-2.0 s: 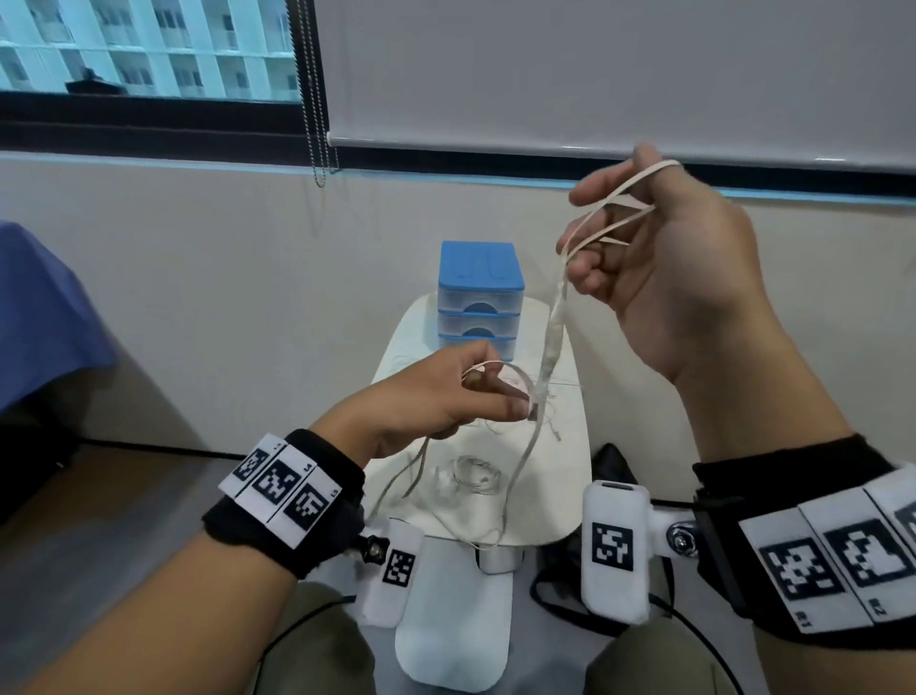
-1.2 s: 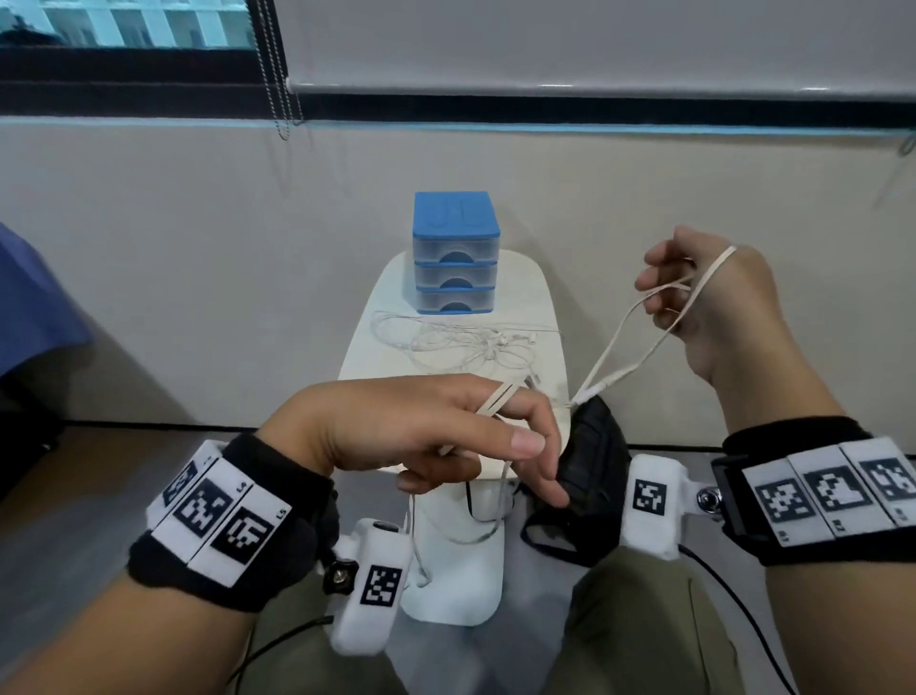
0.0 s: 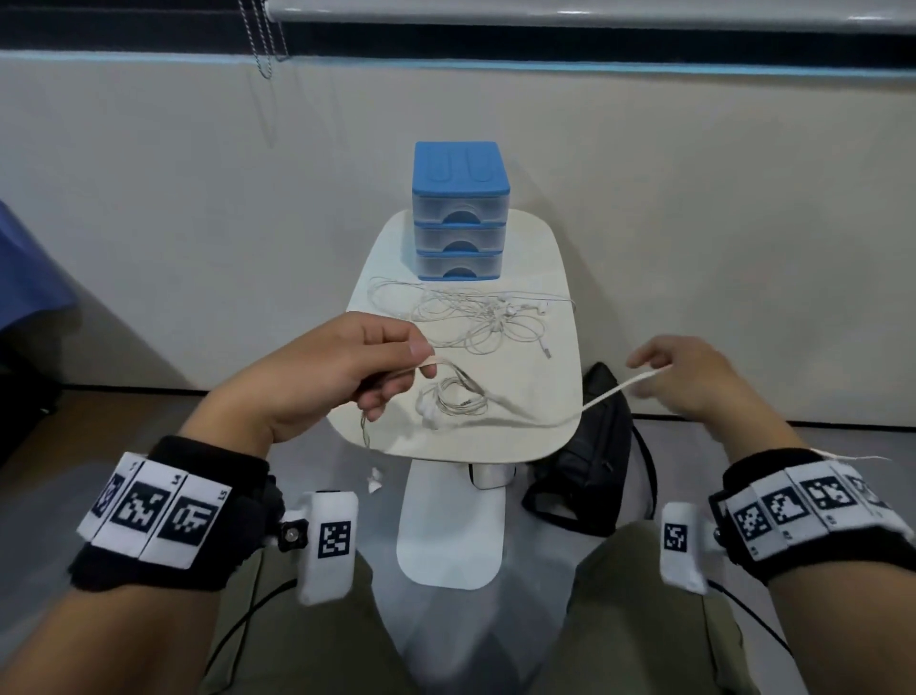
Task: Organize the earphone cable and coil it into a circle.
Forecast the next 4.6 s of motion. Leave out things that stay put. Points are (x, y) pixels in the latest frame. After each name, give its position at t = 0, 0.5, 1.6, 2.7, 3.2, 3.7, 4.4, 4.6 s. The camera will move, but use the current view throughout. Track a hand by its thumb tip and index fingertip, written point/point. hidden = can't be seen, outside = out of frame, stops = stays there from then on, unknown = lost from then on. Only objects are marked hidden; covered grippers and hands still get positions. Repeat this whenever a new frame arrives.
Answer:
cream flat-cable earphones: (494, 398) (475, 324) (436, 332) (421, 266) (446, 218) (477, 235) (500, 298) (480, 283)
left hand: (425, 351)/(431, 381) (455, 320)/(465, 337) (391, 215)/(402, 200) (424, 227)/(474, 215) (451, 216)/(455, 159) (475, 244)/(473, 180) (498, 278)/(540, 290) (486, 254)/(531, 260)
right hand: (626, 392)/(624, 371) (508, 360)/(501, 371) (465, 360)/(440, 379) (471, 298)/(455, 317) (486, 270)/(468, 290) (489, 299)/(492, 312) (528, 255)/(544, 263) (522, 247)/(525, 277)

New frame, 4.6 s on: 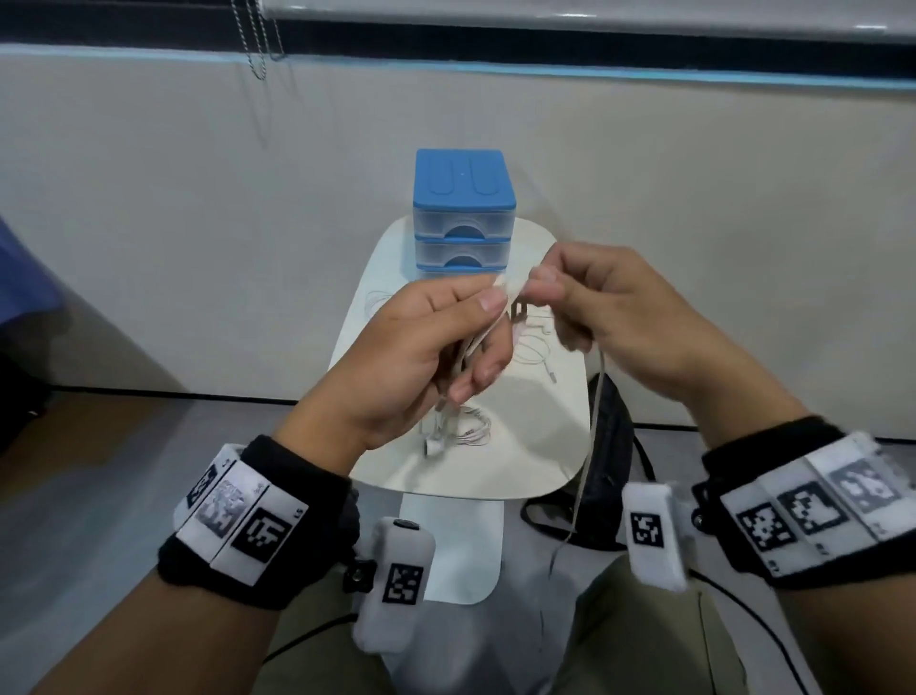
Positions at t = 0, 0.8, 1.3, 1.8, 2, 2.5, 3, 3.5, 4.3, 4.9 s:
cream flat-cable earphones: (487, 318) (460, 277) (498, 291) (490, 272) (493, 288) (450, 291) (418, 347) (451, 350) (451, 357) (457, 346)
left hand: (495, 292)/(543, 296) (459, 244)/(503, 250) (482, 270)/(533, 281) (485, 269)/(492, 306) (478, 264)/(520, 290) (453, 247)/(471, 281) (484, 250)/(465, 352) (463, 308)/(476, 288) (466, 312)/(462, 317) (458, 295)/(458, 303)
right hand: (533, 278)/(535, 309) (493, 314)/(507, 351) (538, 240)/(555, 277) (542, 260)/(545, 300) (552, 253)/(556, 292) (488, 305)/(452, 257) (448, 339)/(452, 357) (465, 319)/(472, 349) (490, 302)/(491, 309) (467, 316)/(490, 280)

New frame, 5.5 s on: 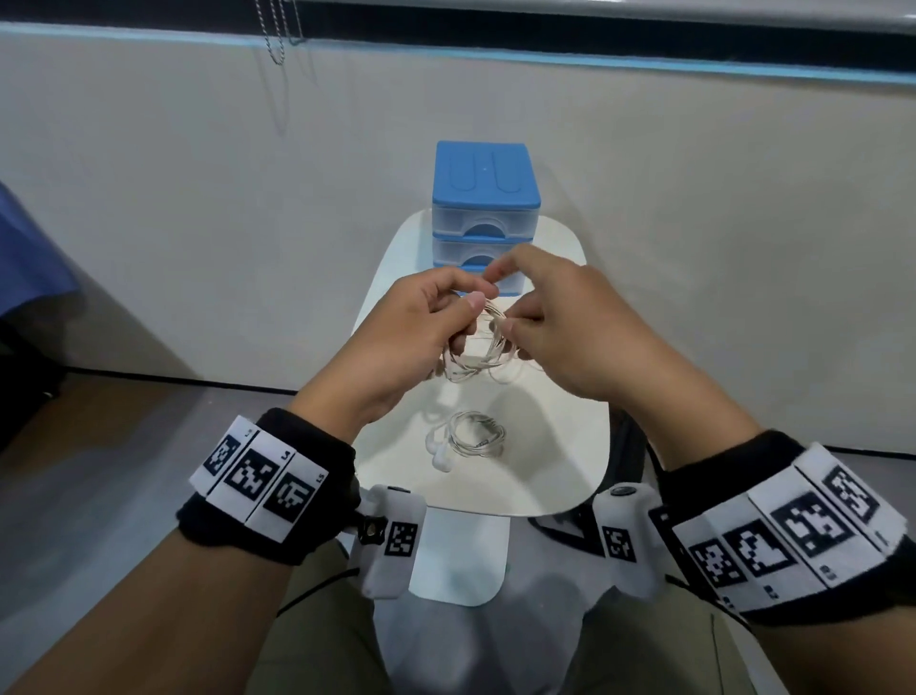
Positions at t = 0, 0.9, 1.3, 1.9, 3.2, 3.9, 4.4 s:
cream flat-cable earphones: (477, 347) (500, 350) (480, 335) (490, 326) (457, 339) (439, 365) (410, 403)
left hand: (477, 300)/(495, 300) (508, 293)/(507, 309) (494, 281)/(491, 295) (480, 312)/(495, 282) (458, 300)/(462, 302) (454, 325)/(456, 331) (412, 381)/(417, 367)
right hand: (501, 320)/(488, 287) (511, 318)/(507, 321) (489, 314)/(506, 280) (512, 297)/(536, 274) (491, 340)/(470, 286) (469, 376)/(469, 364) (434, 385)/(447, 391)

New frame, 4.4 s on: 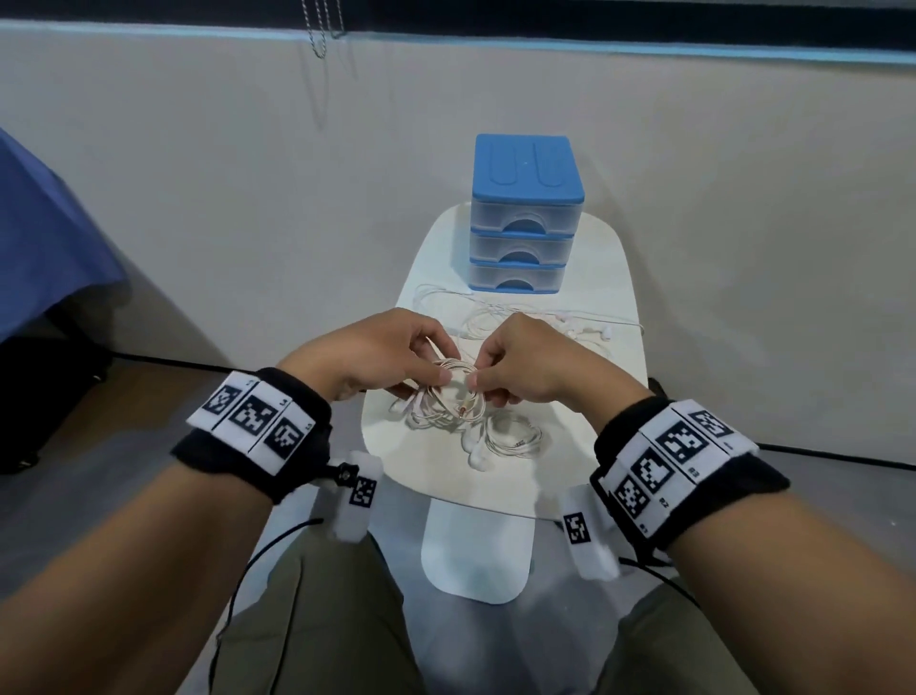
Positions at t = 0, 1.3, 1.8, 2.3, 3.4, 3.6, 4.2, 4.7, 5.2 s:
white wired earphones: hidden (553, 301) (590, 322) (561, 340) (560, 350) (574, 311) (538, 195) (495, 216) (615, 210)
white wired earphones: hidden (546, 326) (572, 349) (546, 370) (530, 374) (538, 360) (522, 269) (482, 300) (507, 351)
left hand: (449, 378)/(454, 364) (508, 356)/(495, 351) (491, 125)/(483, 186) (438, 185)/(441, 229) (535, 318)/(530, 316) (574, 292)/(582, 254) (473, 74)/(463, 99) (460, 35)/(472, 83) (498, 277)/(533, 255)
right hand: (471, 383)/(484, 389) (557, 259)/(566, 270) (644, 200)/(643, 225) (628, 316)/(602, 301) (602, 365)/(623, 374) (578, 275)/(595, 292) (598, 246)/(595, 244) (572, 346)/(559, 318) (728, 70)/(662, 106)

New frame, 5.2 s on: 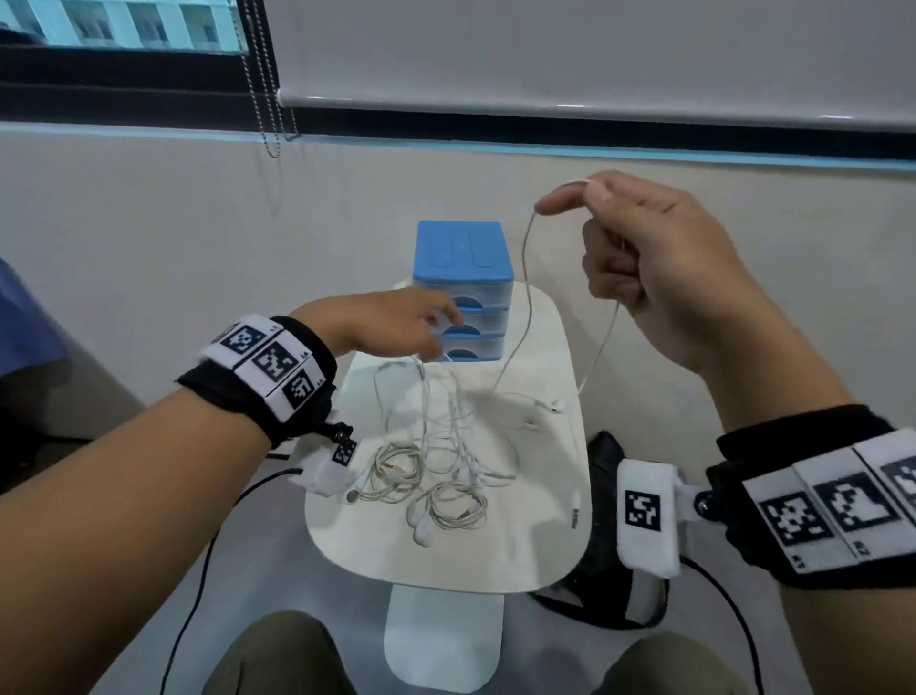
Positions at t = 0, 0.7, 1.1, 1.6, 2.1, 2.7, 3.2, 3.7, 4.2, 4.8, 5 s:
white wired earphones: (527, 294) (497, 287) (552, 219) (498, 255) (517, 191) (500, 186) (435, 261) (427, 392) (473, 417) (485, 451) (463, 428)
white wired earphones: (444, 423) (448, 441) (448, 441) (432, 395) (456, 435) (453, 448) stops
left hand: (434, 352)/(466, 330) (443, 164)/(463, 202) (562, 83)/(583, 137) (481, 288)/(499, 226) (475, 289)/(478, 315) (443, 166)/(453, 197) (358, 212)/(408, 205) (412, 288)/(448, 309) (479, 388)/(543, 412) (473, 427)/(534, 457) (470, 387)/(520, 368)
right hand: (592, 192)/(546, 217) (660, 356)/(642, 388) (571, 339)/(561, 254) (537, 239)/(497, 206) (688, 122)/(663, 85) (651, 322)/(606, 307) (534, 369)/(521, 400) (462, 437)/(486, 495) (541, 370)/(544, 418) (534, 392)/(546, 437) (528, 391)/(521, 428)

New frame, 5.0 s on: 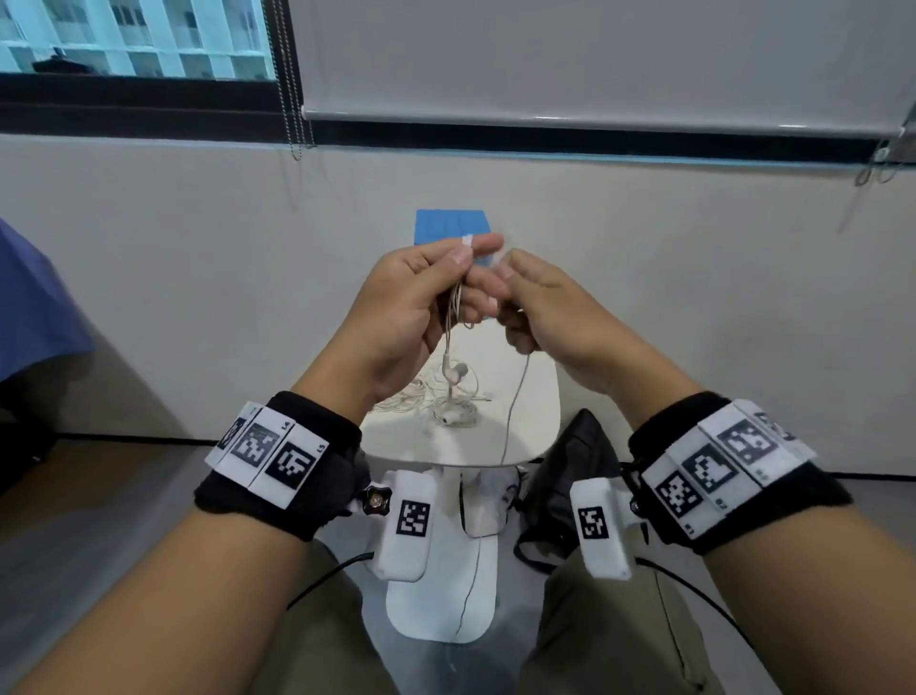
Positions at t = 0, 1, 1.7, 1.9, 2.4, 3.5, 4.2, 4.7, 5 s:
white wired earphones: (458, 294) (476, 273) (468, 275) (444, 278) (429, 313) (491, 277) (492, 284) (472, 294) (478, 305)
left hand: (462, 254)/(494, 250) (467, 257)/(490, 267) (458, 259)/(482, 296) (444, 237)/(479, 260) (447, 246)/(459, 298) (486, 252)/(491, 250) (489, 256)/(492, 253) (486, 267)/(483, 275) (490, 270)/(484, 281)
right hand: (500, 274)/(496, 294) (516, 255)/(516, 280) (515, 227)/(516, 250) (506, 262)/(509, 292) (467, 288)/(450, 292) (495, 255)/(494, 260) (507, 265)/(511, 233) (500, 277)/(494, 265) (503, 266)/(499, 269)

